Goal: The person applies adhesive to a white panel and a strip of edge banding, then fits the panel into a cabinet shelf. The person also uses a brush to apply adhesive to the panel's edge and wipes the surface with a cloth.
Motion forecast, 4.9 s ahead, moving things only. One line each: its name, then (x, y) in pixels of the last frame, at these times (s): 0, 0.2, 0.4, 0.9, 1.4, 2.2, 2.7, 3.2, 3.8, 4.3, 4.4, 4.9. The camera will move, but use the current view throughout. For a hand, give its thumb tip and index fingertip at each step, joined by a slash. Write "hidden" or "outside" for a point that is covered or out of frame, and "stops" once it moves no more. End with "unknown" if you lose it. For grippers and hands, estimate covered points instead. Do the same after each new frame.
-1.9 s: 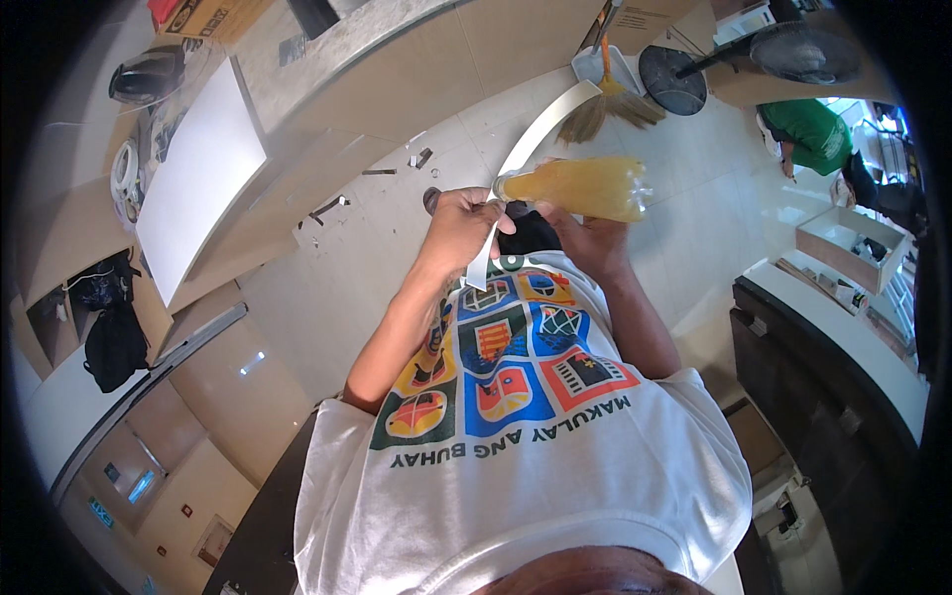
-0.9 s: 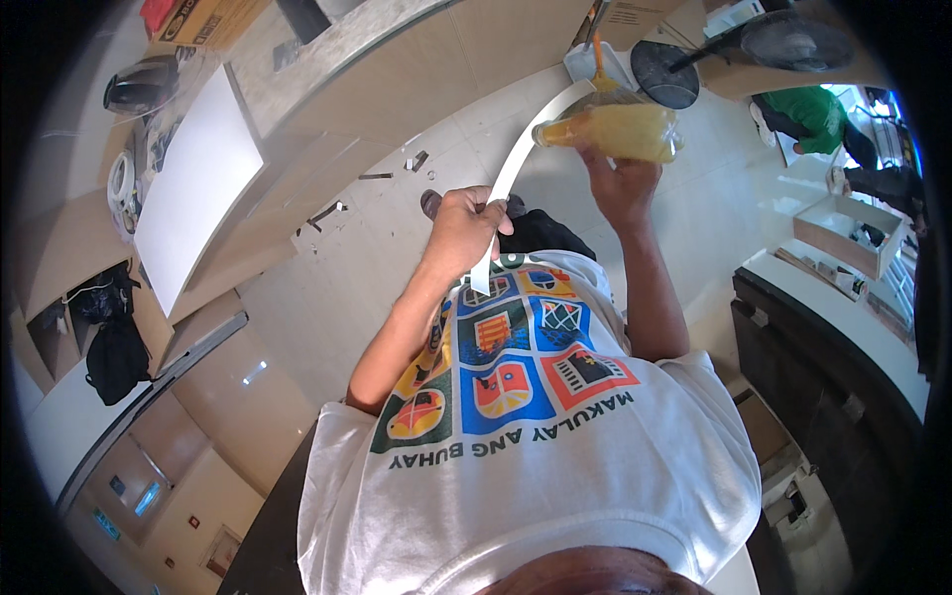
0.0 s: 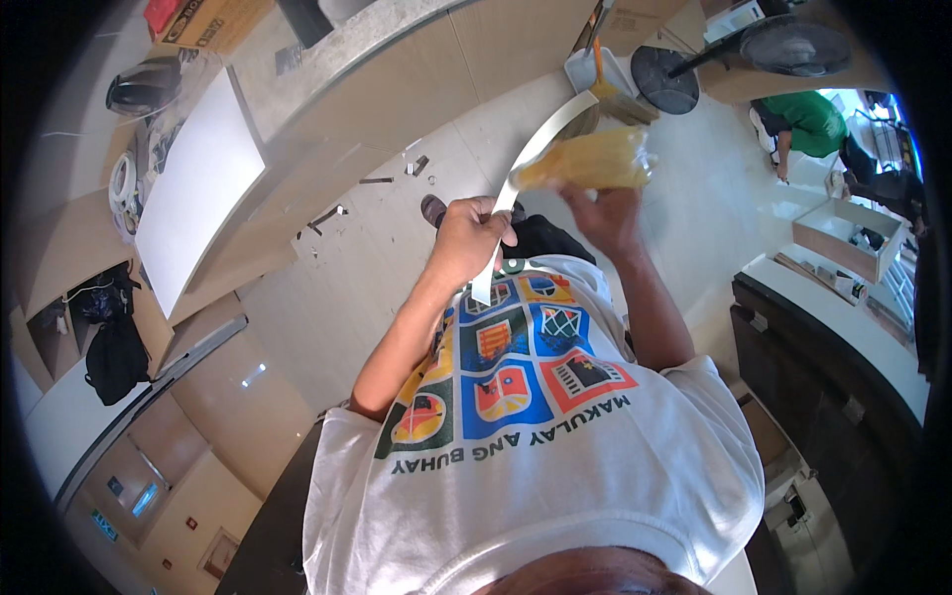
white edge banding strip: (516, 173) (515, 171) (518, 169) (518, 179) (506, 161) (485, 119) (459, 104) (459, 130) (476, 185) (481, 187) (483, 176) (462, 182)
plastic bottle of yellow adhesive: (589, 161) (605, 132) (578, 166) (605, 118) (695, 152) (576, 182) (640, 138) (637, 92) (609, 103) (606, 98) (647, 83) (591, 127)
left hand: (504, 216)/(510, 228) (505, 212)/(510, 229) (507, 212)/(513, 226) (508, 218)/(513, 233) (487, 202)/(499, 209) (503, 163)/(523, 164) (506, 130)/(522, 124) (441, 208)/(415, 159) (480, 197)/(478, 166) (476, 199)/(473, 178) (465, 206)/(458, 184) (469, 203)/(459, 183)
right hand: (563, 166)/(568, 144) (569, 156)/(576, 140) (560, 164)/(566, 143) (567, 147)/(575, 129) (677, 147)/(691, 123) (598, 177)/(556, 163) (674, 130)/(632, 121) (662, 63)/(622, 65) (621, 70)/(582, 81) (623, 71)/(588, 75) (673, 63)/(642, 56) (544, 150)/(555, 116)

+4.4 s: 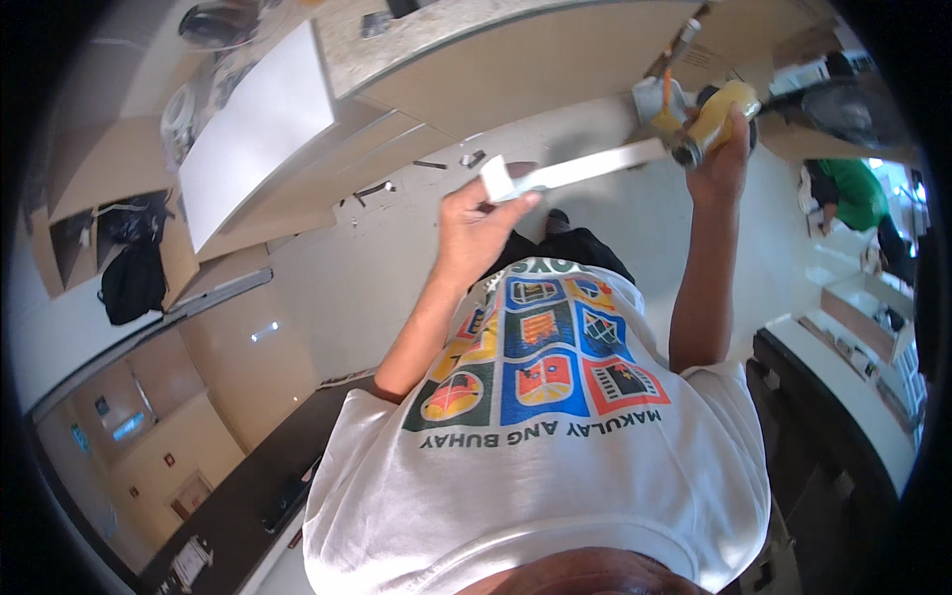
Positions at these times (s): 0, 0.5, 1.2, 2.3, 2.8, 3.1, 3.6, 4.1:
white edge banding strip: (550, 177) (531, 176) (528, 179) (525, 188) (525, 200) (518, 214) (516, 217) (539, 220)
plastic bottle of yellow adhesive: (716, 122) (663, 149) (653, 131) (654, 131) (672, 126) (667, 129) (720, 128) (639, 158)
left hand: (529, 201)/(526, 179) (534, 198)/(530, 177) (533, 203)/(524, 183) (526, 213)/(517, 193) (526, 227)/(516, 205) (523, 237)/(513, 217) (514, 245)/(501, 223) (537, 245)/(527, 223)
right hand: (743, 107)/(715, 95) (616, 162)/(632, 133) (597, 155)/(609, 133) (609, 143)/(623, 124) (619, 140)/(634, 121) (619, 143)/(632, 127) (682, 120)/(694, 110) (595, 179)/(604, 154)

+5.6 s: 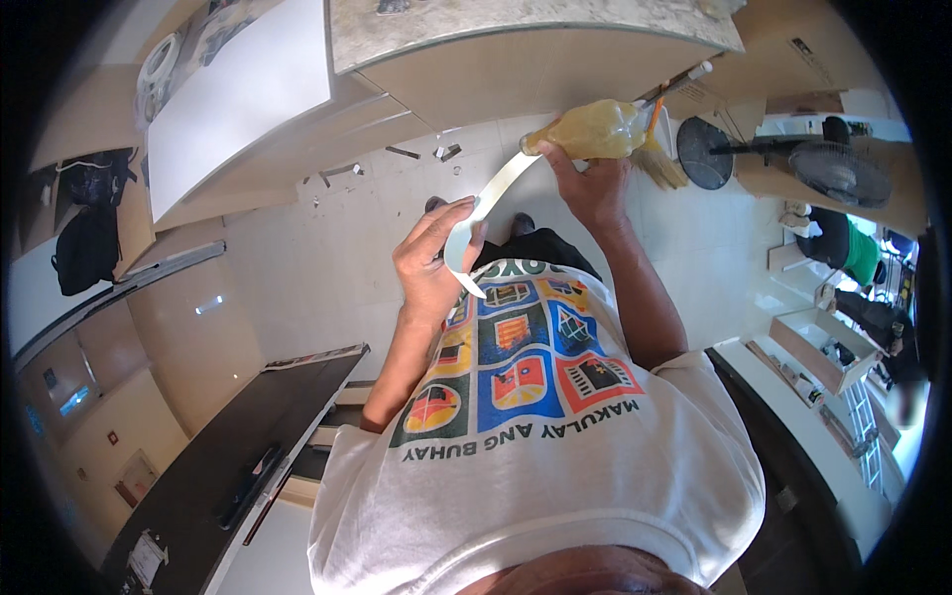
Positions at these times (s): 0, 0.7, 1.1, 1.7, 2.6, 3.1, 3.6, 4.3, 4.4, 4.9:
white edge banding strip: (482, 207) (308, 174) (274, 190) (190, 118) (208, 34) (212, 41) stops
plastic bottle of yellow adhesive: (591, 131) (488, 16) outside outside outside stops
white plywood panel: (242, 101) (242, 101) (242, 101) (242, 101) (242, 101) (238, 78) (222, 94) (216, 152) (224, 167) (283, 175)
left hand: (481, 227)/(472, 206) (329, 202)/(317, 191) (308, 200)/(289, 191) (224, 114)/(215, 117) (227, 41)/(224, 30) (197, 100)/(193, 101) (193, 147)/(192, 158) (169, 196)/(182, 216) (170, 219)/(186, 236) (217, 266)/(230, 245)
right hand: (550, 139)/(565, 119) (548, 8)/(519, 14) outside outside (513, 72)/(505, 61) (465, 55)/(496, 63) (438, 29)/(476, 54) (438, 80)/(473, 113) (440, 98)/(470, 134) (441, 131)/(452, 127)

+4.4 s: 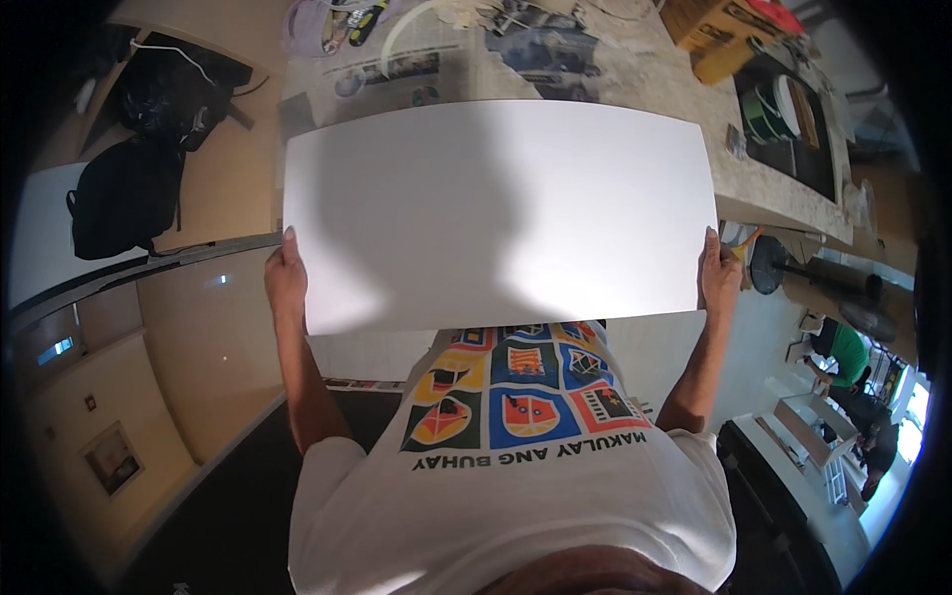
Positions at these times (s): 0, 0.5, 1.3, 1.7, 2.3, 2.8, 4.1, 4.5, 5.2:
white plywood panel: (500, 213) (587, 260) (492, 376) (476, 374) (361, 391) (418, 320) (376, 395) (147, 476) hidden
left hand: (289, 232)/(296, 257) (326, 303)/(342, 277) (339, 340)/(347, 314) (326, 349)/(333, 327) (236, 373)/(257, 337) (250, 275)/(274, 253) (236, 416)/(241, 398) (219, 384)/(219, 360) (83, 315)/(75, 302)
right hand: (710, 232)/(705, 259) (742, 281)/(736, 274) (692, 409)/(682, 346) (696, 296)/(695, 280) (683, 330)/(682, 309) (706, 321)/(700, 320) (692, 332)/(696, 320) unknown

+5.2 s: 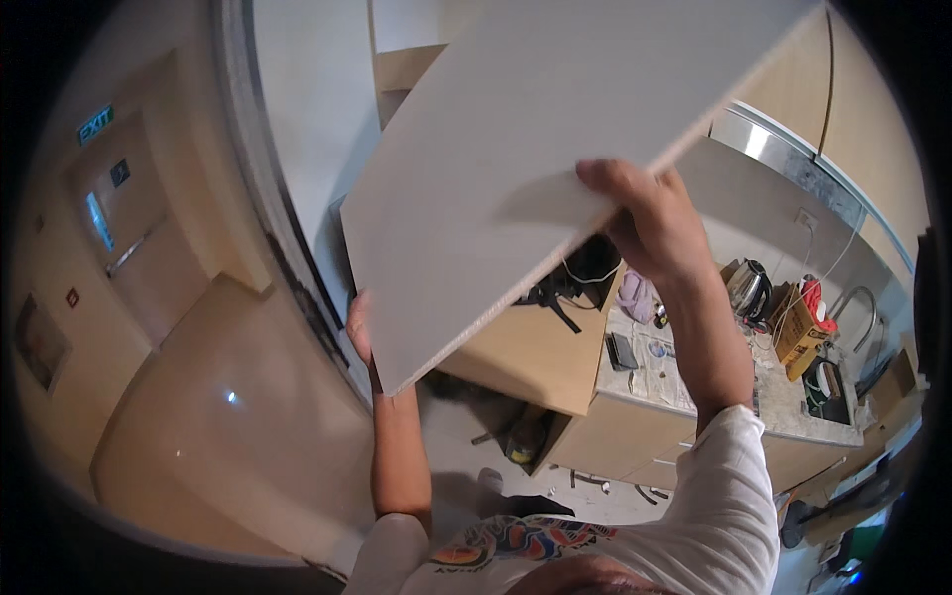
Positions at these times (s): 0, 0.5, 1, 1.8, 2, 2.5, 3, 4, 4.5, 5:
white plywood panel: (528, 149) (414, 37) outside outside outside outside outside outside stops
left hand: (361, 292)/(384, 267) (334, 86)/(358, 69) (358, 11)/(387, 2) (444, 43)/(440, 45) (444, 42)/(439, 45) (440, 39)/(435, 46) (439, 42)/(436, 44) (418, 41)/(420, 44) (419, 41)/(419, 44) (430, 39)/(426, 46)
right hand: (595, 164)/(573, 146) outside outside outside outside outside outside (488, 38)/(511, 44) (503, 42)/(530, 55) (514, 42)/(535, 44)

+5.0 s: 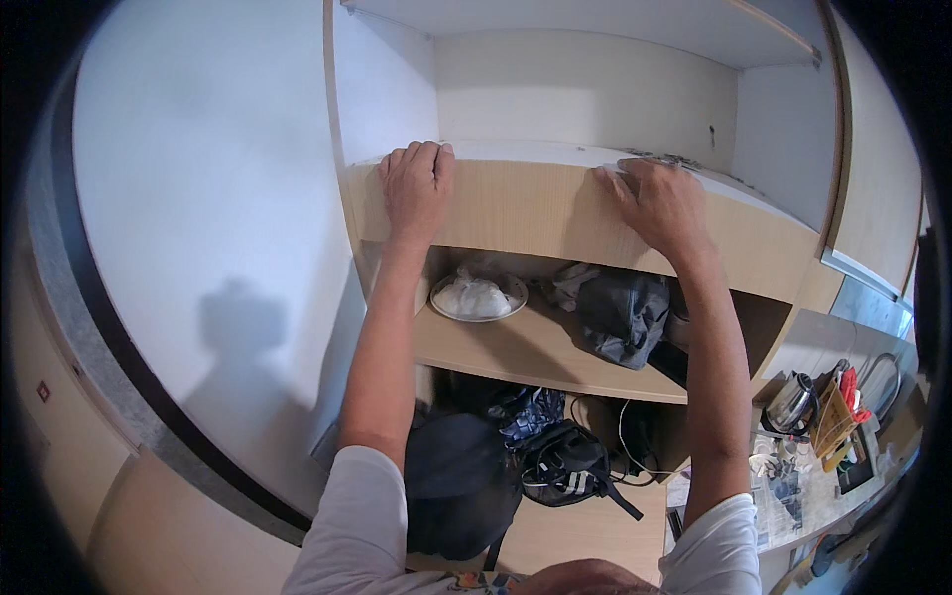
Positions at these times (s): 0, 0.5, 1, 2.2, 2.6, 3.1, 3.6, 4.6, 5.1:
white plywood panel: (595, 15) (595, 15) (595, 15) (531, 12) (583, 0) (687, 45) (687, 45) outside outside
left hand: (447, 150)/(438, 161) (447, 151)/(441, 161) (446, 153)/(441, 160) (451, 154)/(446, 161) (430, 152)/(432, 153) (392, 141)/(398, 151) (411, 142)/(405, 152) (470, 144)/(465, 158) (470, 149)/(462, 156)
right hand: (605, 175)/(629, 173) (607, 177)/(634, 175) (576, 104)/(623, 129) outside outside (631, 146)/(643, 157) (644, 150)/(659, 148) outside outside

